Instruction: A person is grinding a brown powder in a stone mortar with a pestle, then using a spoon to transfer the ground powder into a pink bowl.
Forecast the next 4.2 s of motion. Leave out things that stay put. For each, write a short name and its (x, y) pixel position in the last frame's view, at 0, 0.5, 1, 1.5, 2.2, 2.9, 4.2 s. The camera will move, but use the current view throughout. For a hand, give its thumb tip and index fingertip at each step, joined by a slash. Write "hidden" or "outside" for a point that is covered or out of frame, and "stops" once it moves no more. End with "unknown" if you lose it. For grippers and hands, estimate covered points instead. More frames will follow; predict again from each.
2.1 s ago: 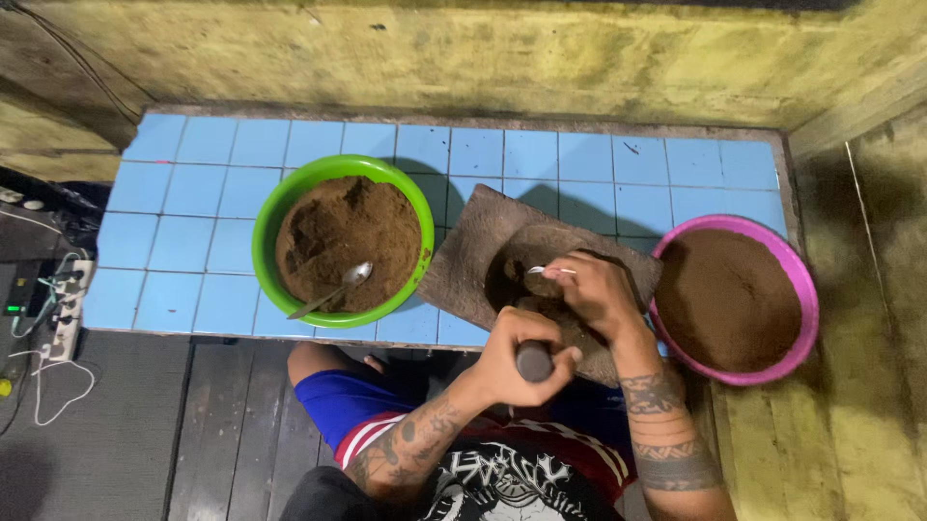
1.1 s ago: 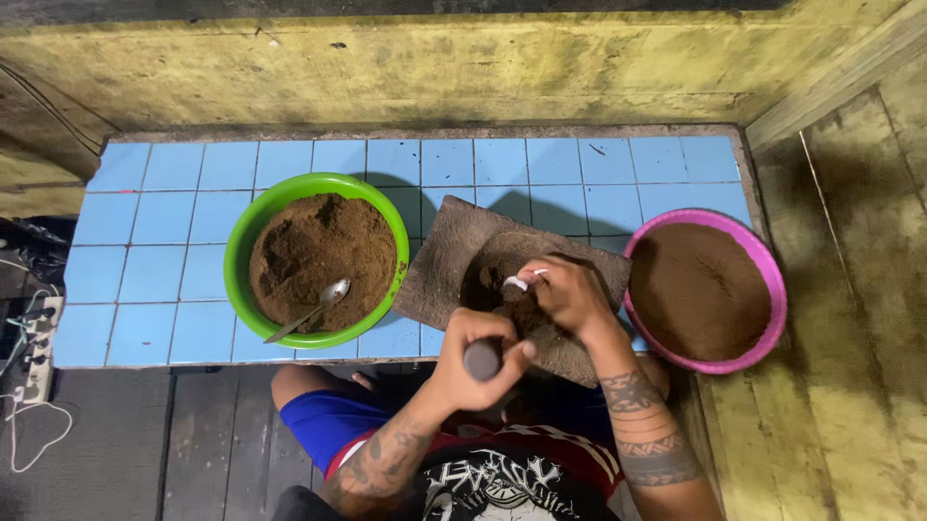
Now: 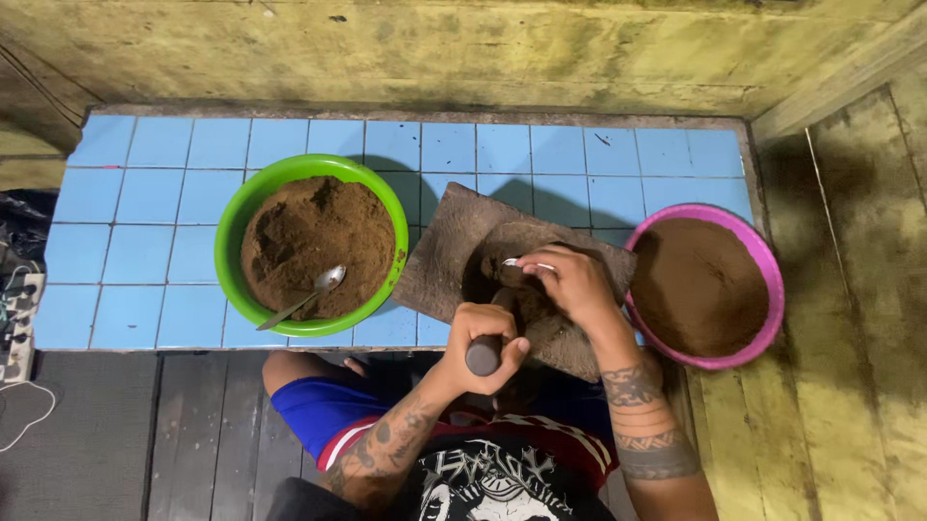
dark cylindrical pestle: (488, 344) (502, 350) (491, 343) (485, 316) (468, 318) (464, 325) (511, 352)
left hand: (526, 335)/(497, 359) (545, 351)/(512, 369) (531, 340)/(499, 368) (518, 315)/(486, 337) (498, 318)/(473, 341) (502, 323)/(481, 342) (548, 352)/(520, 366)
right hand: (532, 265)/(520, 265) (526, 258)/(526, 267) (527, 281)/(519, 281) (534, 276)/(509, 264) (528, 280)/(506, 278) (533, 262)/(527, 263) (538, 261)/(538, 267)

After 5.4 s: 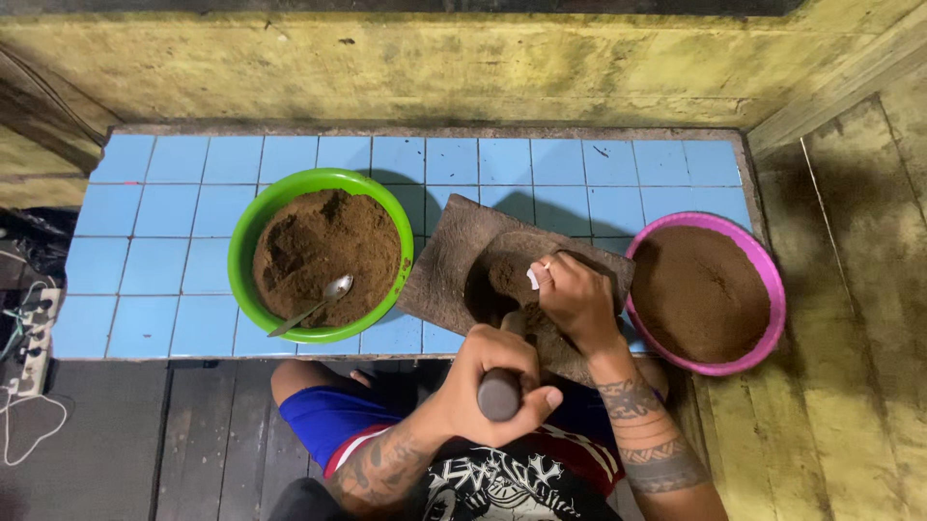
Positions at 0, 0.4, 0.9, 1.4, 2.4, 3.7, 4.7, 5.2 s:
dark cylindrical pestle: (503, 376) (508, 353) (514, 355) (512, 373) (500, 354) (480, 339) stops
white plastic spoon: (535, 276) (537, 278) (530, 281) (527, 280) (531, 279) (547, 291) (574, 287) (531, 278)
left hand: (562, 392)/(518, 404) (546, 350)/(518, 373) (553, 364)/(526, 377) (562, 373)/(526, 398) (540, 359)/(508, 371) (520, 338)/(493, 359) (512, 333)/(487, 357) (510, 332)/(487, 354)
right hand: (535, 267)/(544, 275) (532, 270)/(541, 271) (521, 286)/(527, 290) (532, 286)/(519, 285) (535, 282)/(529, 281) (545, 284)/(552, 290) (578, 286)/(570, 281) (528, 270)/(521, 274)

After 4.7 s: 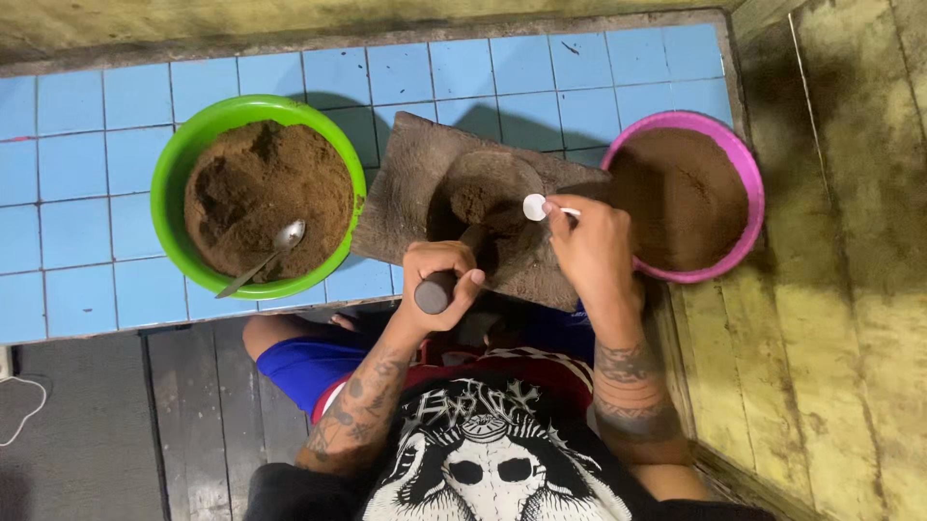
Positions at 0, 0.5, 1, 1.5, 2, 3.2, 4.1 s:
dark cylindrical pestle: (445, 276) (444, 277) (440, 284) (434, 257) (468, 252) (468, 252) (425, 265)
white plastic spoon: (549, 208) (502, 203) (512, 212) (547, 217) (684, 224) (727, 209) (470, 198)
left hand: (482, 267)/(458, 296) (480, 267)/(458, 293) (477, 267)/(462, 296) (442, 267)/(391, 260) (614, 189)/(605, 147) (642, 261)/(624, 196) (447, 249)/(444, 255)
right hand: (552, 207)/(544, 202) (499, 195)/(492, 199) (517, 204)/(503, 204) (554, 210)/(537, 209) (701, 222)/(675, 208) (729, 224)/(733, 206) (494, 194)/(473, 209)

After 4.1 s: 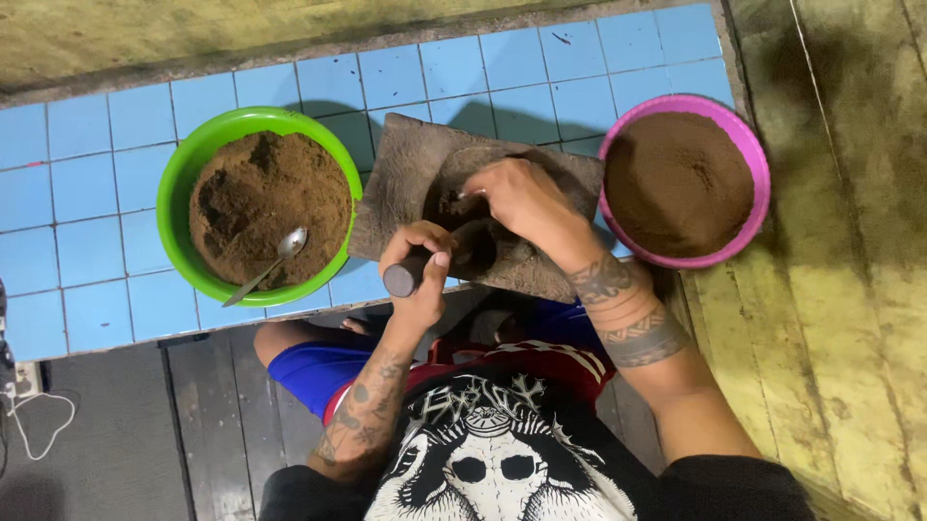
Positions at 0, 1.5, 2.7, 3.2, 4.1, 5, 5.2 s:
dark cylindrical pestle: (420, 265) (412, 227) (403, 225) (403, 225) (406, 226) (390, 247) (388, 260)
white plastic spoon: (466, 195) (528, 238) (746, 226) (707, 193) (528, 204) (500, 223) (506, 197)
left hand: (442, 247)/(440, 254) (405, 192)/(384, 198) (691, 205)/(653, 177) (751, 247)/(708, 172) (411, 202)/(412, 190) (396, 241)/(400, 264) (385, 255)/(389, 288)
right hand: (490, 190)/(470, 207) (530, 236)/(518, 234) (758, 229)/(750, 217) (700, 215)/(710, 202) (528, 195)/(528, 204) (500, 207)/(504, 216) (502, 179)/(508, 196)

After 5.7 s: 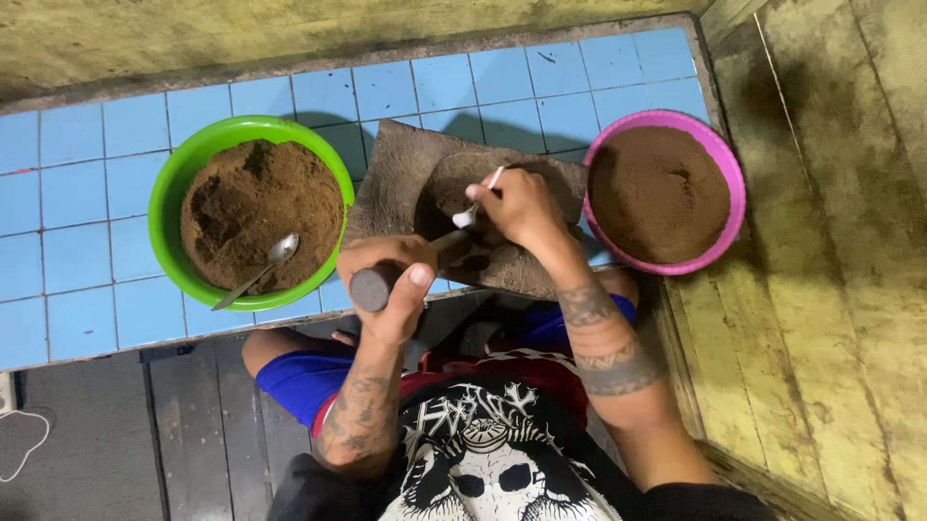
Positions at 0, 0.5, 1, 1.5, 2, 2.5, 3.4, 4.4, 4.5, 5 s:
dark cylindrical pestle: (407, 266) (418, 267) (435, 274) (411, 261) (442, 272) (438, 285) (461, 280) (444, 276) (433, 270) (405, 237)
white plastic spoon: (477, 200) (475, 213) (478, 209) (485, 194) (490, 193) (482, 198) (478, 189) (506, 200) (515, 202) (542, 213)
left hand: (432, 265)/(421, 289) (454, 264)/(428, 295) (474, 279)/(447, 304) (439, 246)/(430, 271) (475, 260)/(458, 287) (475, 269)/(454, 302) (496, 285)/(476, 304) (480, 263)/(470, 284) (461, 253)/(453, 275) (423, 248)/(355, 254)
right hand: (469, 187)/(474, 199) (486, 221)/(478, 220) (483, 215)/(479, 218) (492, 195)/(480, 199) (496, 197)/(488, 200) (482, 190)/(480, 196) (467, 196)/(463, 199) (518, 192)/(504, 192) (526, 195)/(514, 196) (554, 207)/(542, 206)

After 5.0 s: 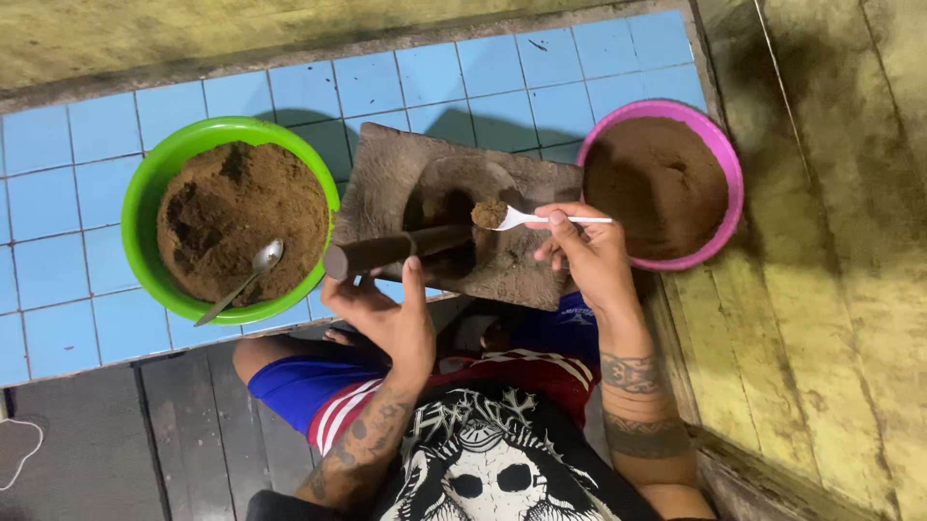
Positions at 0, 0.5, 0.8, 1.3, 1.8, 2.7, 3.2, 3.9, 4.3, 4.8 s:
dark cylindrical pestle: (397, 249) (392, 244) (392, 244) (392, 244) (392, 244) (397, 251) (405, 276) (378, 284) (399, 301) (427, 292)
white plastic spoon: (539, 219) (579, 229) (749, 220) (726, 198) (714, 199) (478, 201) (495, 244) (495, 224) (444, 207) (482, 192)
left hand: (416, 259)/(345, 269) (515, 271)/(511, 274) (625, 133)/(654, 136) (670, 97)/(706, 114) (655, 98)/(664, 91) (390, 234)/(386, 240) (413, 247)/(420, 289) (383, 259)/(389, 297) (435, 304)/(414, 334) (463, 280)/(439, 314)
right hand: (552, 212)/(539, 211) (595, 225)/(576, 221) (786, 226)/(761, 215) (738, 197)/(726, 187) (715, 208)/(719, 194) (479, 197)/(476, 202) (494, 237)/(500, 245) (487, 213)/(495, 225) (431, 193)/(439, 214) (490, 191)/(475, 191)

